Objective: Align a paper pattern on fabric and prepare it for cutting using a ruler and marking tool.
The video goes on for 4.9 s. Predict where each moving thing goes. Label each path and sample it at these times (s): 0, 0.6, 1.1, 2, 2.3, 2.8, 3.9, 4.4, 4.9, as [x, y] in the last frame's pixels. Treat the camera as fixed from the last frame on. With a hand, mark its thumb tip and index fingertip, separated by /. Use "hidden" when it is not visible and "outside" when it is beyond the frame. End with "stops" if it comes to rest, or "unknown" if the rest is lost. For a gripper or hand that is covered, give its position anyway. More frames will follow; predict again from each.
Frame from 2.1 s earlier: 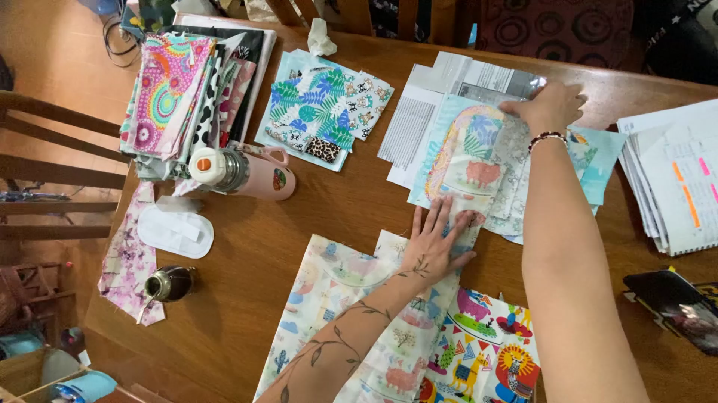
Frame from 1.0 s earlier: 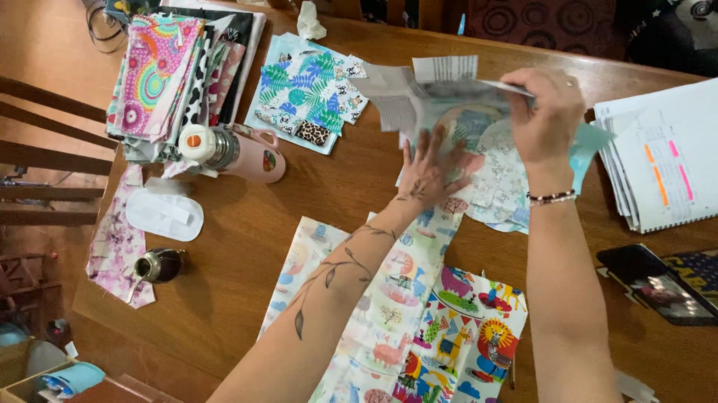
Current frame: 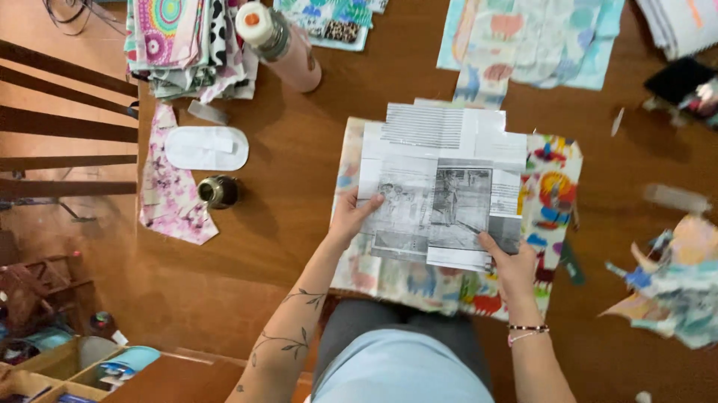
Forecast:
taped printed paper pattern: [442, 186] [399, 232] stops
left hand: [388, 193]/[380, 193] [337, 234]/[337, 229] stops
right hand: [476, 230]/[489, 225] [444, 279]/[448, 278] stops

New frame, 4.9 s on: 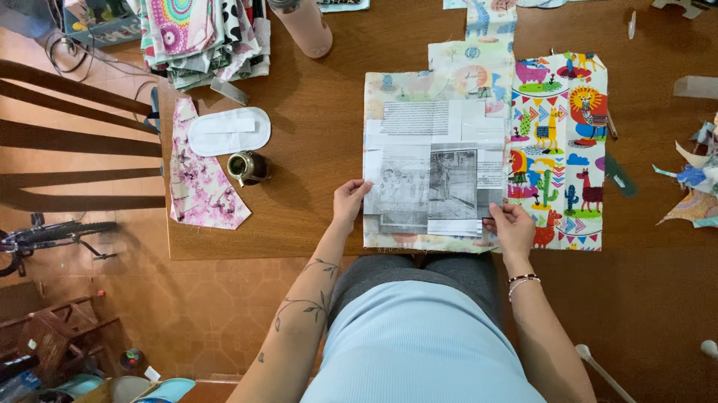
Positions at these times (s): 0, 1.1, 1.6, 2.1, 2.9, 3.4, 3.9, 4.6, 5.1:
left hand: [371, 184]/[370, 182] [377, 184]/[364, 160] [428, 211]/[420, 175] [426, 212]/[419, 175] [425, 211]/[419, 174] [425, 211]/[418, 174] [425, 212]/[419, 174] [377, 183]/[372, 161] [371, 187]/[371, 175]
right hand: [492, 204]/[496, 207] [485, 205]/[496, 202] [477, 210]/[503, 195] [415, 184]/[430, 155] [417, 169]/[429, 141] [418, 170]/[428, 142] [419, 170]/[429, 141] [482, 160]/[487, 152] [510, 186]/[512, 184]

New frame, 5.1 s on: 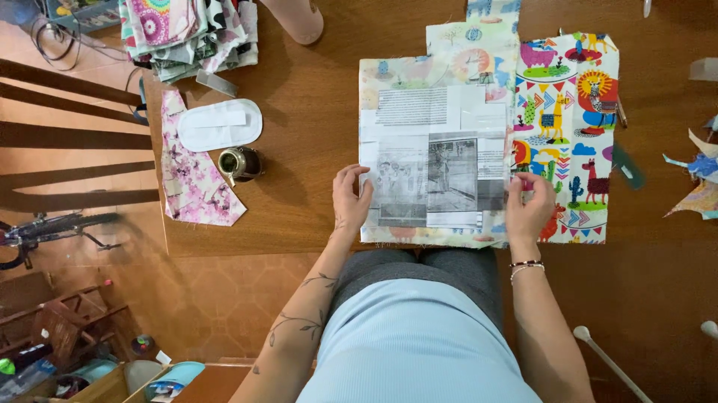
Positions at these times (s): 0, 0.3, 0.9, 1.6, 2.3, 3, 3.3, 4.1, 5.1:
taped printed paper pattern: [432, 157] [432, 157] [434, 157] [436, 158] [449, 160] [440, 163] [448, 137] outside outside
colorful llama print fabric: [513, 146] [513, 146] [513, 146] [513, 146] [513, 146] [513, 146] [513, 146] [479, 123] [503, 137]
left hand: [368, 183]/[367, 170] [371, 184]/[372, 173] [373, 184]/[375, 174] [374, 186]/[368, 172] [370, 183]/[367, 172] [371, 181]/[366, 169] [370, 180]/[365, 167] [505, 164]/[497, 153] [425, 125]/[429, 123]
right hand: [513, 181]/[515, 178] [509, 176]/[510, 175] [512, 178]/[512, 178] [478, 192]/[516, 170] [525, 181]/[538, 170] [485, 180]/[502, 167] [493, 150]/[507, 149] outside [599, 138]/[618, 131]

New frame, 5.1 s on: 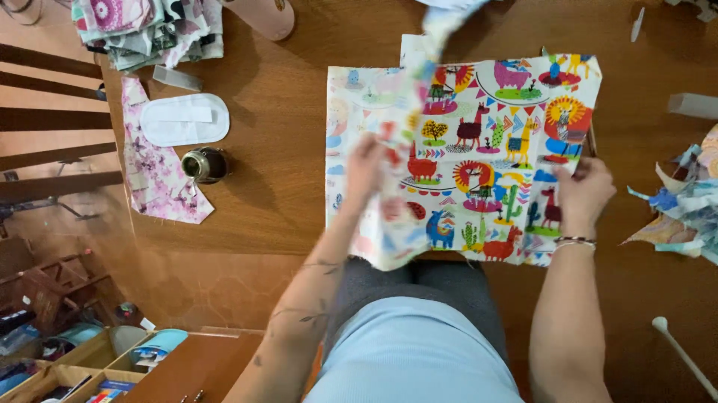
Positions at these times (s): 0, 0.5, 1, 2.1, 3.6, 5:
taped printed paper pattern: [463, 26] [465, 60] stops
colorful llama print fabric: [462, 162] [495, 175] [499, 169] [499, 169] [503, 168] [497, 170]
left hand: [384, 148]/[388, 146] [287, 169]/[282, 163] [303, 172]/[301, 162] [302, 172]/[300, 163] [351, 185]/[344, 166] [331, 195]/[323, 175]

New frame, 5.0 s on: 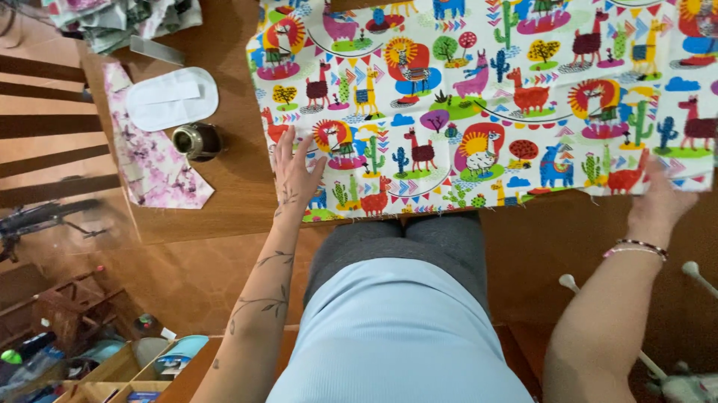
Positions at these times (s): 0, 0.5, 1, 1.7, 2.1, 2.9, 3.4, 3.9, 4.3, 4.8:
colorful llama print fabric: [482, 106] [479, 106] [468, 116] [477, 118] [474, 107] [484, 111] [475, 111] [479, 111] [497, 111] [509, 98]
left hand: [325, 156]/[314, 137] [440, 190]/[452, 165] [472, 199]/[500, 175] [470, 205]/[495, 172] [396, 161]/[395, 132] [308, 37]/[297, 44] [293, 77]/[290, 47] [327, 119]/[277, 102] [369, 125]/[360, 117] [357, 120]/[373, 115]
right hand: [647, 159]/[680, 164] [703, 176]/[672, 126] [538, 185]/[560, 184] [579, 191]/[571, 194] [599, 193]/[597, 183] [624, 194]/[624, 189] [621, 197]/[658, 187] [490, 159]/[513, 139] [385, 171]/[414, 125] [368, 111]/[365, 52]

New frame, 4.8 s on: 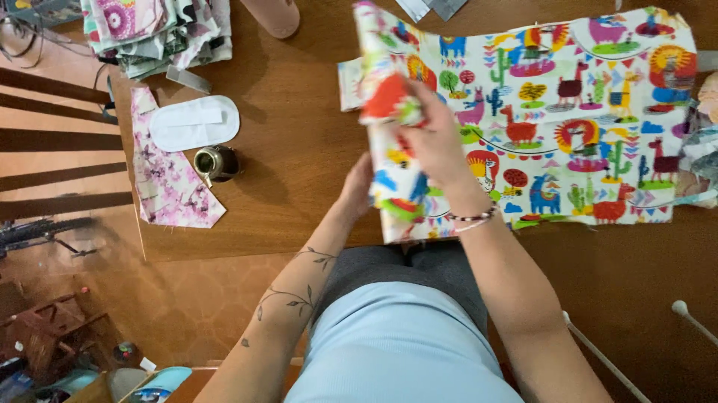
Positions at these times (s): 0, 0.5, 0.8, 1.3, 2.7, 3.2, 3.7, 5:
colorful llama print fabric: [516, 125] [440, 138] [417, 144] [399, 155] [416, 131] [434, 125] [421, 119] [430, 121]
dark mate cup with metal straw: [215, 163] [215, 163] [215, 163] [215, 163] [215, 163] [201, 117] [185, 123] [194, 130]
left hand: [369, 142]/[383, 138] [329, 165]/[351, 156] [310, 167]/[323, 165] [283, 180]/[257, 165] [292, 198]/[272, 201] [260, 142]/[210, 131] [242, 142]/[195, 127] [295, 160]/[307, 158]
right hand: [388, 130]/[388, 75] [444, 66]/[413, 47] [527, 116]/[523, 113] [516, 128]/[516, 135] [543, 73]/[533, 35] [531, 28]/[522, 58] [402, 134]/[406, 104] [493, 125]/[516, 108]

